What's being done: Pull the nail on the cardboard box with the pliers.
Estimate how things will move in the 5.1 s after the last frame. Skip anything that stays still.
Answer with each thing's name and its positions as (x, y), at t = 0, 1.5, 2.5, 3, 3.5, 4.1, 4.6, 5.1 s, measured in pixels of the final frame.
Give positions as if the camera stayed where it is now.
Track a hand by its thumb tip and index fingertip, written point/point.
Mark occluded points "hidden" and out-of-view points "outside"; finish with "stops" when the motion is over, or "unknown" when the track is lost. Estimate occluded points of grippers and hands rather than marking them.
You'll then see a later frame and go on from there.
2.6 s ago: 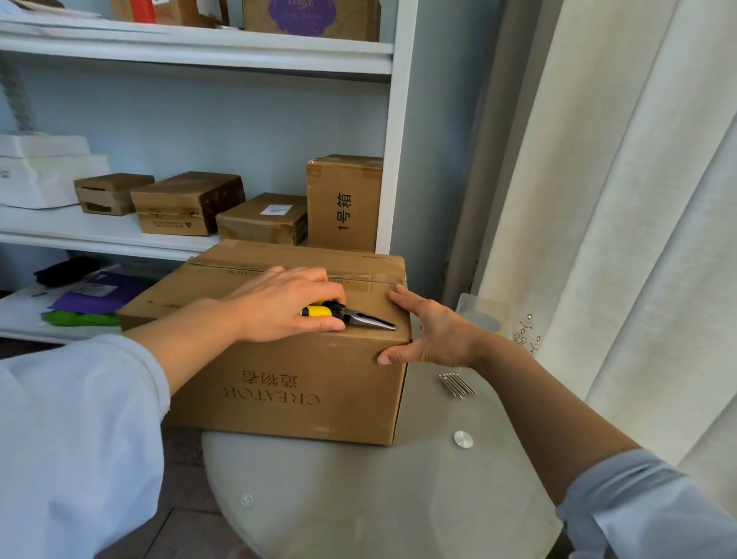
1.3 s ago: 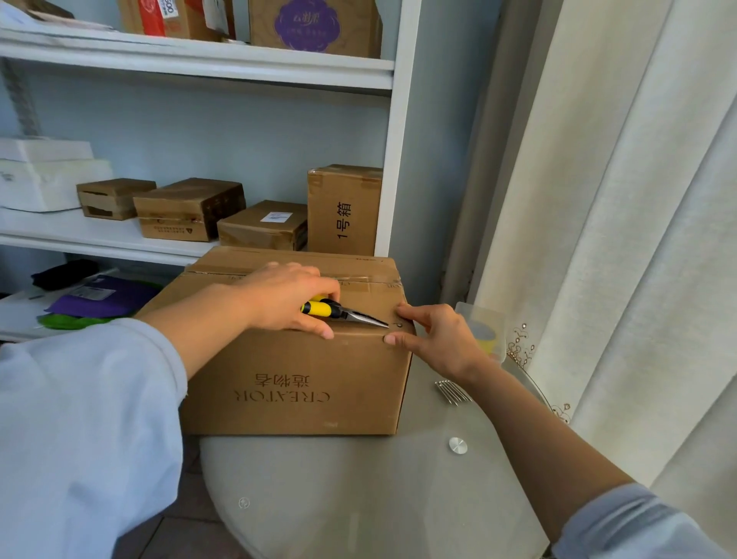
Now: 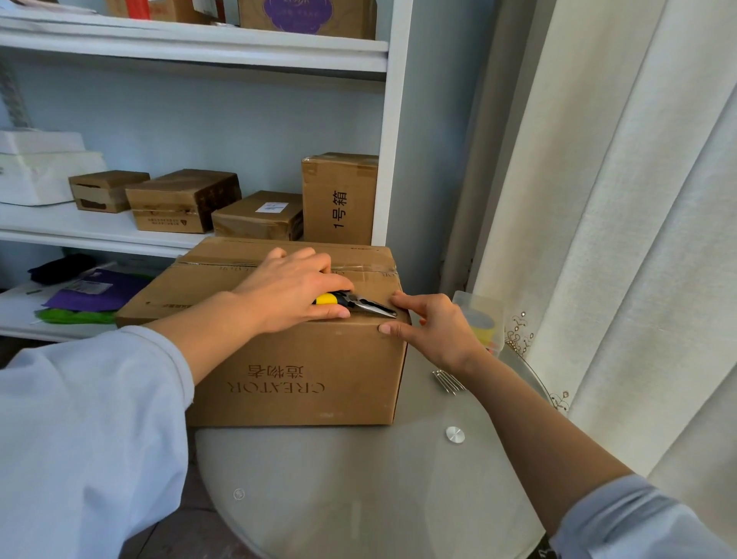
yellow and black needle-nose pliers: (344, 300) (345, 305) (341, 307) (348, 306) (339, 300) (344, 303) (368, 294) (395, 282)
single steel nail: (396, 315) (399, 313) (395, 307) (397, 304) (392, 300) (395, 299) (447, 252) (441, 356)
left hand: (351, 307)/(359, 279) (349, 311)/(357, 287) (347, 317)/(352, 296) (356, 315)/(357, 295) (353, 310)/(354, 298) (355, 311)/(354, 300) (380, 299)/(361, 286) (405, 285)/(377, 272)
right hand: (380, 322)/(391, 291) (382, 321)/(388, 296) (392, 292)/(390, 295) (400, 301)/(398, 287) (391, 283)/(390, 289) (392, 293)/(391, 292) (451, 248)/(444, 252) (448, 368)/(447, 376)

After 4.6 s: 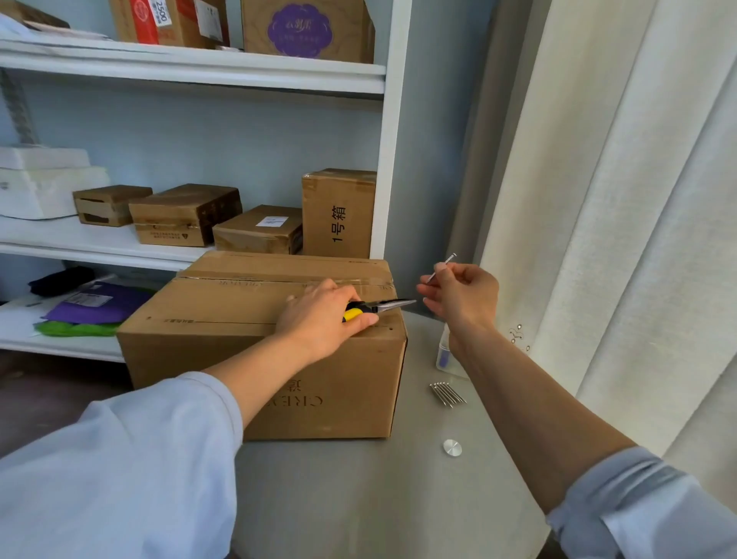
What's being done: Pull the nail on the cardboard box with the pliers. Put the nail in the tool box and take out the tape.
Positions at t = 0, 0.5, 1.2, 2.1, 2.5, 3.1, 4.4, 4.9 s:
yellow and black needle-nose pliers: (365, 308) (393, 295) (394, 298) (414, 443) stops
single steel nail: (441, 267) (437, 370) (434, 389) hidden hidden hidden hidden hidden
bunch of steel nails: (446, 394) (446, 394) (446, 394) (446, 394) (446, 394) (446, 394) (423, 398) (427, 403)
clear plastic tool box with lid: (451, 353) (451, 353) (451, 353) (451, 353) (451, 353) (469, 338) (480, 356) (472, 368)
left hand: (377, 313)/(359, 300) (402, 299)/(374, 286) (401, 301)/(377, 285) (416, 444)/(399, 423) (413, 450)/(399, 425) (436, 365)/(441, 347) (474, 418)/(475, 395) (444, 414)/(436, 414)
right hand: (446, 263)/(439, 267) (444, 381)/(444, 389) (436, 377)/(440, 395) (450, 420)/(443, 429) (439, 434)/(430, 434) (450, 348)/(472, 323) (454, 358)/(485, 340) (451, 372)/(481, 345)

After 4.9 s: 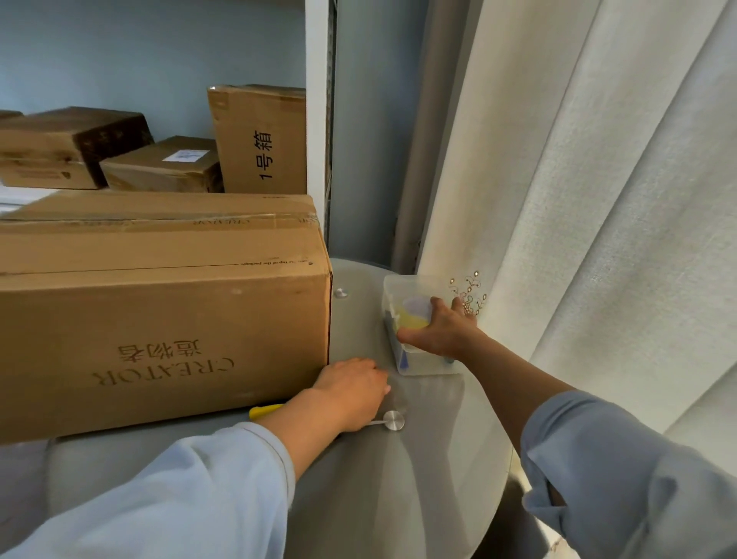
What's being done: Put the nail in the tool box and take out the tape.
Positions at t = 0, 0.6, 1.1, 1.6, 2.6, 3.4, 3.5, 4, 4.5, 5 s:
clear plastic tool box with lid: (419, 326) (407, 328) (401, 328) (404, 327) (404, 326) (404, 323) (404, 325) (390, 318) stops
yellow tape roll: (416, 316) (416, 316) (416, 316) (416, 316) (416, 316) (416, 316) (416, 316) (389, 305) (407, 283) (432, 407)
left hand: (385, 382)/(378, 380) (375, 363)/(398, 345) (379, 314)/(381, 317) (386, 317)/(381, 312) (390, 317)/(374, 319) (387, 333)/(382, 304) (379, 329)/(381, 303) (365, 333)/(375, 308) (370, 333)/(375, 310) (361, 360)/(367, 349)
right hand: (395, 331)/(432, 297) (374, 341)/(418, 303) (368, 348)/(414, 297) (373, 343)/(416, 297) (377, 342)/(413, 299) (466, 275)/(452, 249) (468, 282)/(452, 258) (394, 319)/(385, 298) (415, 289)/(406, 279) (415, 381)/(421, 351)

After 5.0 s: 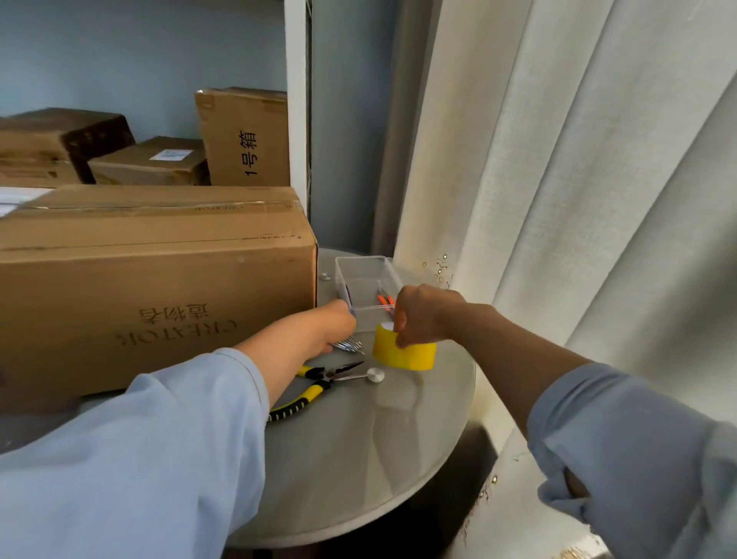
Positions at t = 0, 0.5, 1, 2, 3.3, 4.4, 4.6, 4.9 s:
bunch of steel nails: (349, 347) (349, 347) (339, 339) (349, 350) (375, 262) (362, 293) stops
left hand: (347, 324)/(352, 317) (327, 342)/(338, 335) (321, 352)/(337, 343) (329, 353)/(345, 342) (343, 282)/(342, 271) (361, 306)/(356, 302) (351, 348)/(345, 336) (314, 401)/(323, 368)
right hand: (392, 336)/(397, 314) (363, 319)/(362, 306) (354, 336)/(349, 315) (341, 349)/(345, 328) (369, 265)/(377, 259) (377, 272)/(378, 274) (370, 300)/(369, 305) (359, 330)/(365, 340)

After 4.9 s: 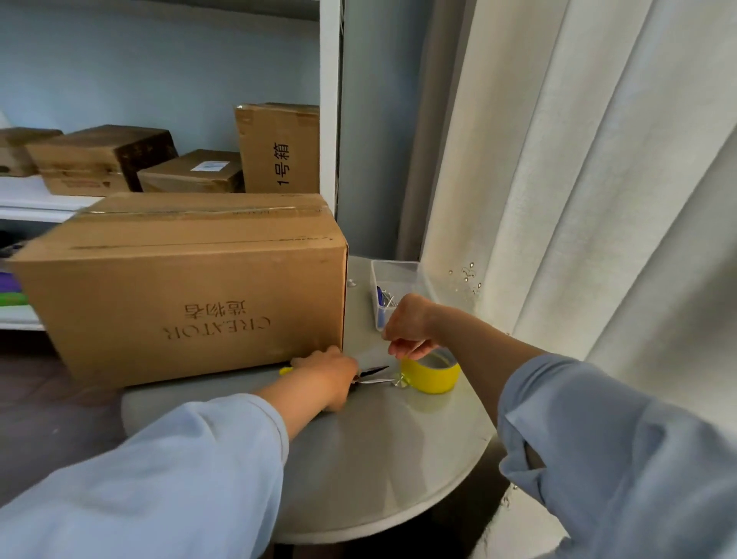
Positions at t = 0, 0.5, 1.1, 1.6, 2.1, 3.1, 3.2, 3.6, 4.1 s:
yellow and black needle-nose pliers: (352, 379) (365, 343) (400, 256) (404, 271) (399, 290) (392, 280) (392, 280) (399, 287) (389, 298)
orange and black thread snips: (415, 302) (415, 302) (415, 302) (415, 302) (415, 302) (419, 304) (421, 297) (426, 270) (445, 305)
left hand: (339, 402)/(348, 371) (355, 357)/(357, 345) (399, 255)/(410, 254) (389, 278)/(397, 262) (391, 299)/(397, 292) (387, 299)/(387, 303) (389, 298)/(391, 299) (387, 300)/(403, 290) (417, 347)/(401, 345)
right hand: (385, 334)/(391, 344) (414, 305)/(410, 313) (388, 278)/(389, 288) (390, 289)/(412, 287) (414, 287)/(415, 275) (411, 299)/(406, 291) (406, 291)/(404, 278) (418, 274)/(429, 279) (445, 306)/(450, 317)

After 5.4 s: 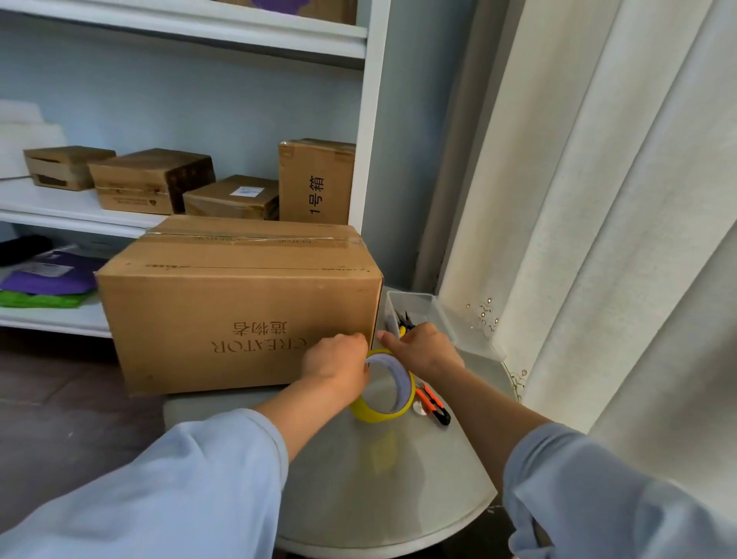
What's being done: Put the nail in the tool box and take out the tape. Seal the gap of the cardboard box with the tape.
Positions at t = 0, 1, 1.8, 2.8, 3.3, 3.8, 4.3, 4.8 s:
yellow tape roll: (382, 386) (375, 368) (365, 300) (363, 305) (371, 313) (369, 313) (371, 316) (373, 319)
left hand: (360, 358)/(354, 350) (377, 316)/(374, 317) (368, 257)/(367, 262) (366, 237)/(362, 242) (376, 249)/(365, 256) (377, 257)/(367, 260) (378, 262)/(367, 263) (376, 266)/(365, 255)
right hand: (378, 333)/(405, 358) (373, 312)/(368, 328) (337, 284)/(361, 276) (352, 284)/(348, 294) (358, 274)/(353, 288) (357, 272)/(351, 284) (358, 274)/(353, 288) (361, 277)/(354, 293)

